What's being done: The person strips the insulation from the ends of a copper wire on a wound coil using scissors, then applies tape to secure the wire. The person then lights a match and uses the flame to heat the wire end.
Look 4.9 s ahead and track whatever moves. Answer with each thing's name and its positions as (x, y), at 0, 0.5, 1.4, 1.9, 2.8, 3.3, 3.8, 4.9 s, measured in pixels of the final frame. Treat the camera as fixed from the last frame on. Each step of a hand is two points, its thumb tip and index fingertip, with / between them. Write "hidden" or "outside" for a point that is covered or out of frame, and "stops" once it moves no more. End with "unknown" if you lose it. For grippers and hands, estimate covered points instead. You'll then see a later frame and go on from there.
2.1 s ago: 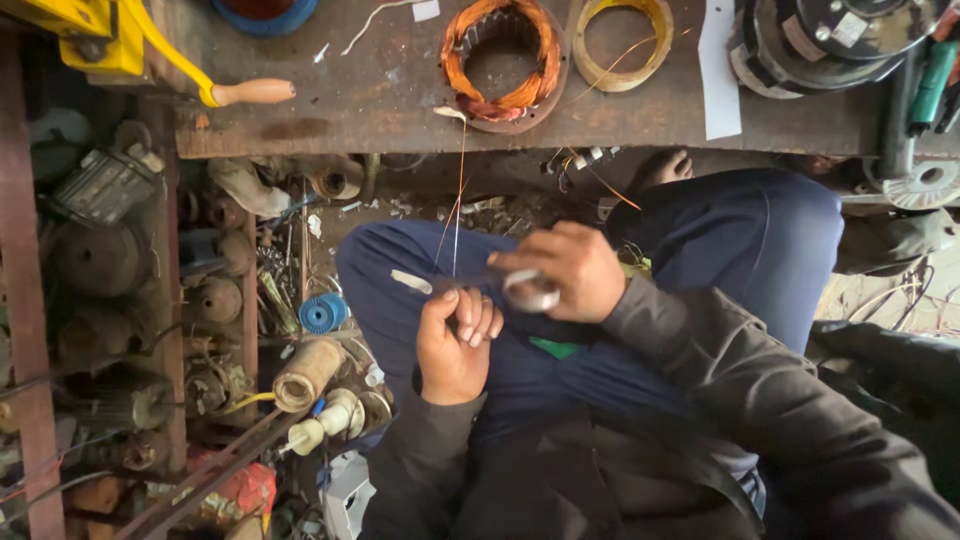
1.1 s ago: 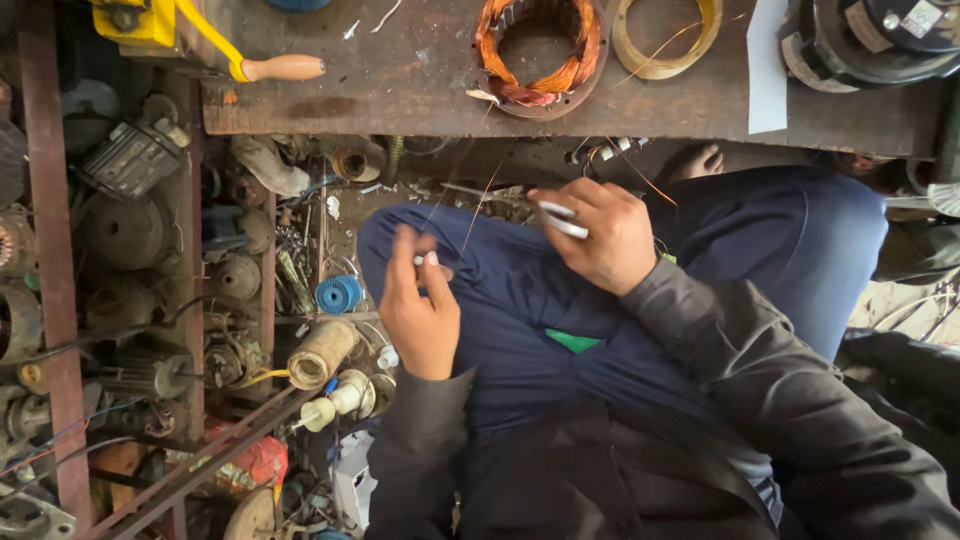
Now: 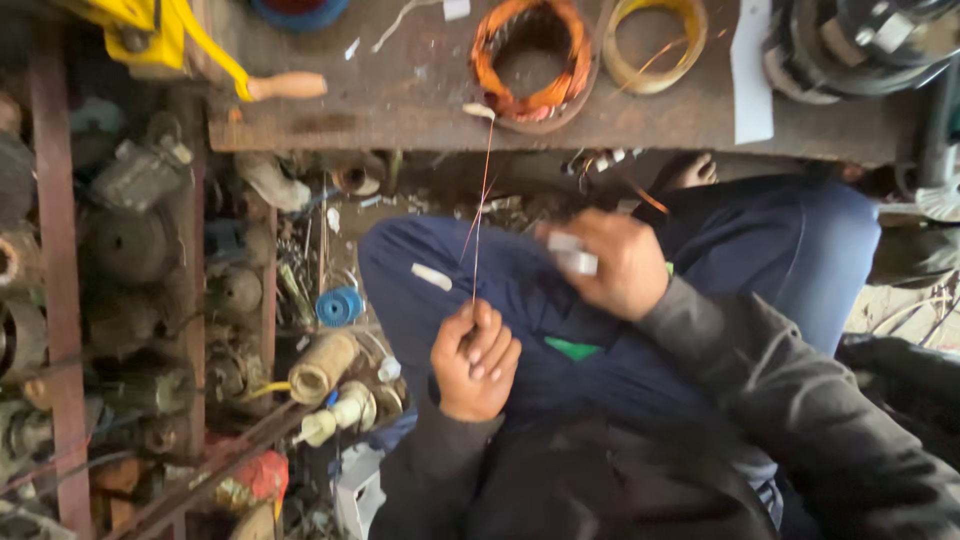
large metal scissors: (558, 247) (624, 350) (957, 226) (896, 190) (810, 180) (650, 184) (614, 186) (612, 181)
stator with wound copper coil: (533, 60) (533, 60) (537, 52) (531, 55) (564, 53) (558, 67) stops
left hand: (466, 309)/(477, 326) (569, 348)/(569, 329) (629, 118)/(607, 28) outside (554, 138)/(569, 74) (534, 168)/(527, 153) (528, 189)/(535, 172) (574, 200)/(536, 147)
right hand: (559, 260)/(540, 229) (635, 350)/(600, 330) (886, 252)/(831, 229) (815, 212)/(782, 207) (750, 190)/(740, 188) (638, 191)/(640, 178) (610, 192)/(613, 178) (607, 187)/(611, 170)

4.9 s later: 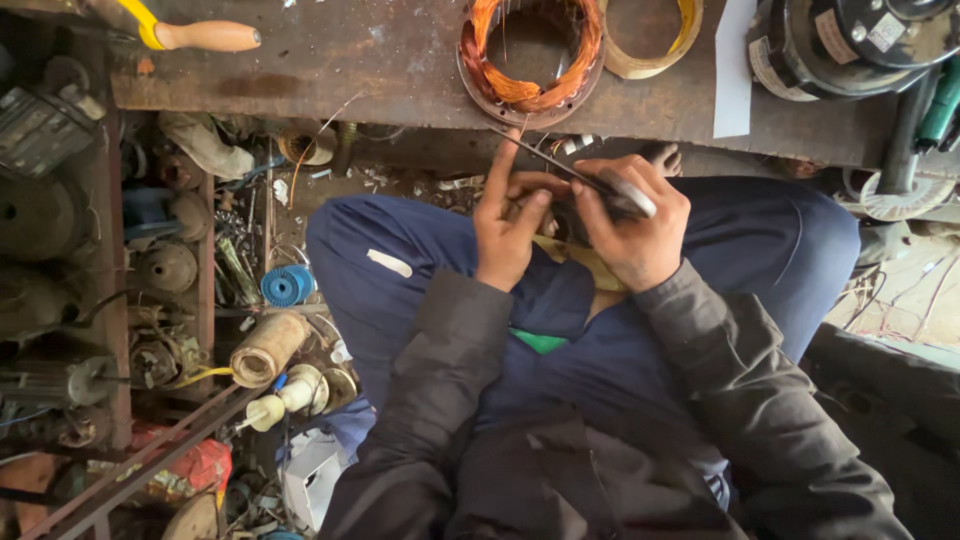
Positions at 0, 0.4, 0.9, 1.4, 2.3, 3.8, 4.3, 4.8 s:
large metal scissors: (585, 179) (563, 173) (554, 207) (580, 178) (546, 189) (549, 186) (547, 212) (561, 181)
left hand: (543, 194)/(502, 133) (531, 206)/(515, 135) (456, 217)/(510, 140) (536, 182)/(504, 146) (490, 183)/(520, 141) (461, 213)/(510, 138) stops
right hand: (580, 184)/(584, 167) (568, 185)/(572, 166) (556, 223)/(553, 185) (581, 184)/(578, 159) (559, 212)/(556, 166) (561, 202)/(556, 173) (559, 229)/(553, 188) (567, 199)/(564, 165)

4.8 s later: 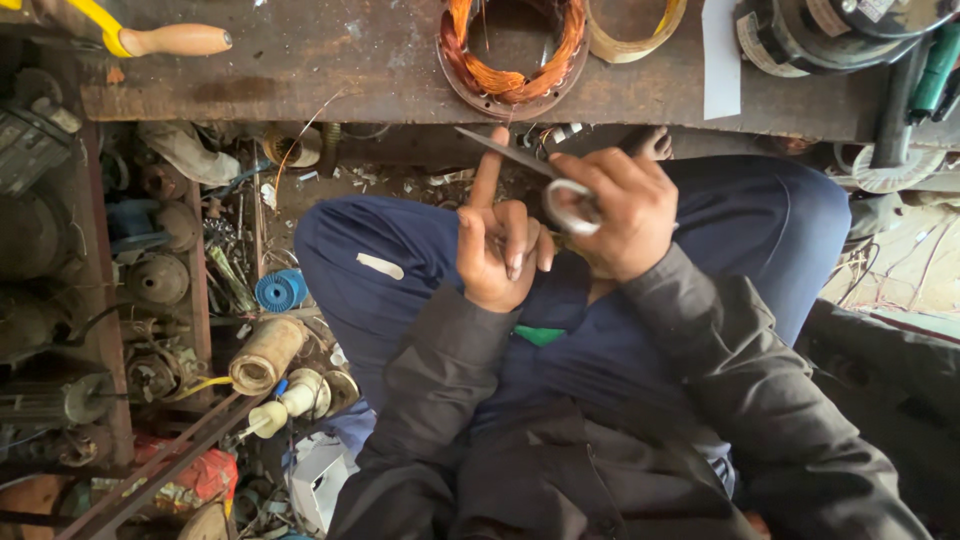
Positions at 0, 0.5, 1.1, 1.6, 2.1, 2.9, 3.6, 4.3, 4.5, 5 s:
large metal scissors: (552, 177) (610, 185) (560, 177) (560, 179) (561, 173) (567, 176) (555, 171) (543, 190) (560, 174) (603, 179)
left hand: (448, 219)/(496, 141) (484, 175)/(497, 137) (465, 173)/(497, 134) (483, 194)/(507, 151) (514, 190)/(485, 140) (497, 212)/(494, 134) (492, 215)/(494, 136) (494, 218)/(498, 138) (493, 220)/(497, 137) (491, 166)/(489, 139)
right hand: (560, 195)/(555, 161) (609, 191)/(603, 163) (560, 189)/(558, 158) (564, 199)/(558, 159) (569, 184)/(564, 156) (567, 188)/(565, 158) (559, 189)/(558, 162) (554, 217)/(551, 176) (567, 193)/(564, 161) (606, 188)/(600, 158)

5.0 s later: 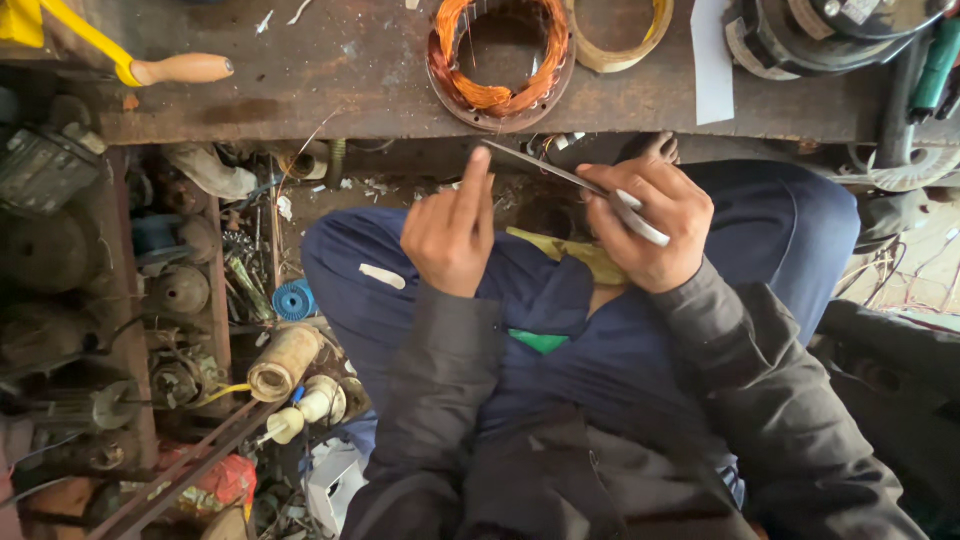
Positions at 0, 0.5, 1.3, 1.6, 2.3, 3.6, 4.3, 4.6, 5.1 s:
large metal scissors: (594, 189) (567, 183) (566, 177) (565, 176) (557, 183) (571, 175) (541, 217) (538, 215) (559, 177)
left hand: (486, 178)/(481, 153) (472, 171)/(490, 155) (516, 174)/(497, 151) (489, 167)/(491, 145) (492, 199)/(516, 162) (521, 214)/(505, 147) (515, 219)/(496, 143) stops
right hand: (597, 198)/(589, 168) (570, 194)/(566, 168) (568, 185)/(563, 162) (567, 187)/(562, 163) (560, 213)/(559, 172) (569, 182)/(564, 157) (559, 237)/(551, 197) (551, 236)/(542, 195) (562, 196)/(557, 167)

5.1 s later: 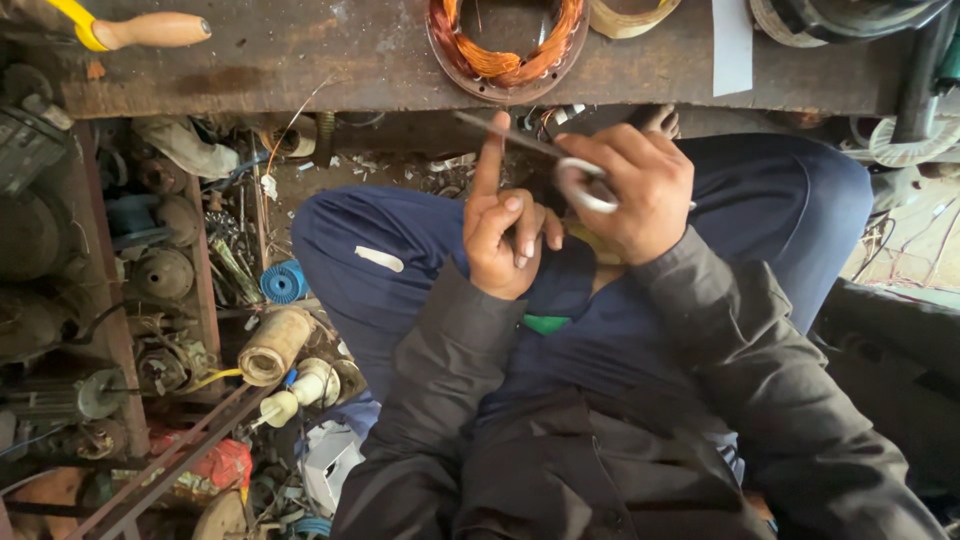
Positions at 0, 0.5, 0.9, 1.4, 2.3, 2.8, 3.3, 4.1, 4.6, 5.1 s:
large metal scissors: (561, 156) (538, 197) (544, 201) (570, 166) (559, 159) (552, 182) (569, 162) (770, 67) (746, 46) (720, 23)
short piece of copper wire: (288, 127) (288, 127) (288, 127) (288, 127) (288, 127) (288, 127) (288, 127) (288, 127) (375, 136) (454, 144)
left hand: (509, 206)/(500, 122) (508, 207)/(499, 119) (529, 202)/(493, 123) (482, 159)/(468, 124) (457, 154)/(491, 125) (465, 175)/(494, 133) (485, 194)/(487, 130) (383, 140)/(392, 113) (358, 51)/outside (461, 161)/(464, 153)
right hand: (564, 176)/(559, 145) (553, 209)/(545, 176) (562, 214)/(550, 184) (579, 180)/(571, 150) (569, 176)/(560, 144) (562, 197)/(553, 162) (571, 183)/(567, 142) (726, 56)/(765, 26) unknown

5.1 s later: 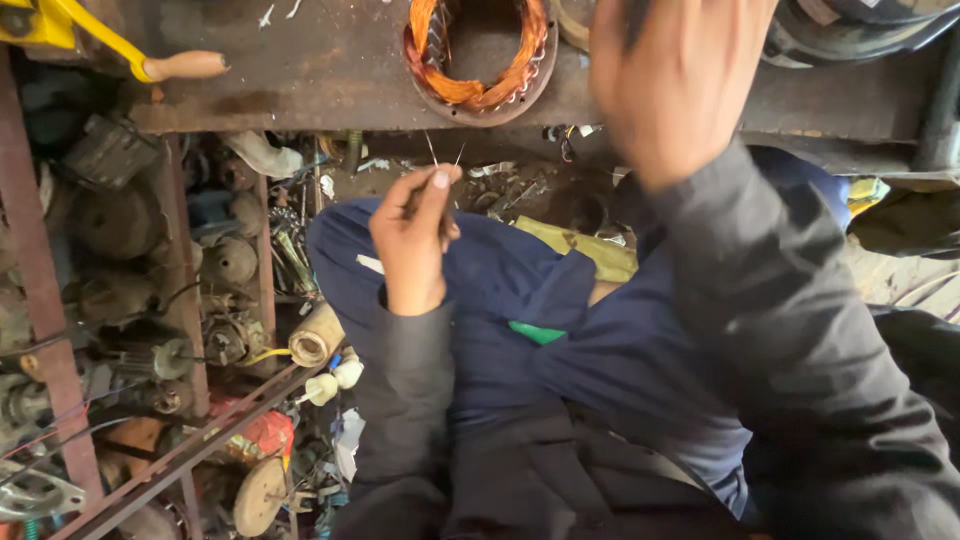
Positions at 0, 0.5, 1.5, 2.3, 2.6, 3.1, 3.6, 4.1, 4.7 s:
large metal scissors: (694, 48) (664, 25) stops
stator with wound copper coil: (478, 46) (478, 46) (478, 46) (482, 56) (475, 53) (456, 63) (462, 56) stops
short piece of copper wire: (437, 162) (468, 164) (449, 145) (438, 150) (452, 144) (517, 106) (525, 103) (534, 107) (538, 115)
left hand: (439, 178)/(446, 170) (506, 231)/(510, 223) (439, 159)/(441, 146) (393, 102)/(429, 62) (429, 117)/(434, 86) (503, 144)/(501, 79) (521, 116)/(526, 88) (521, 97)/(514, 94) (511, 104)/(511, 96)

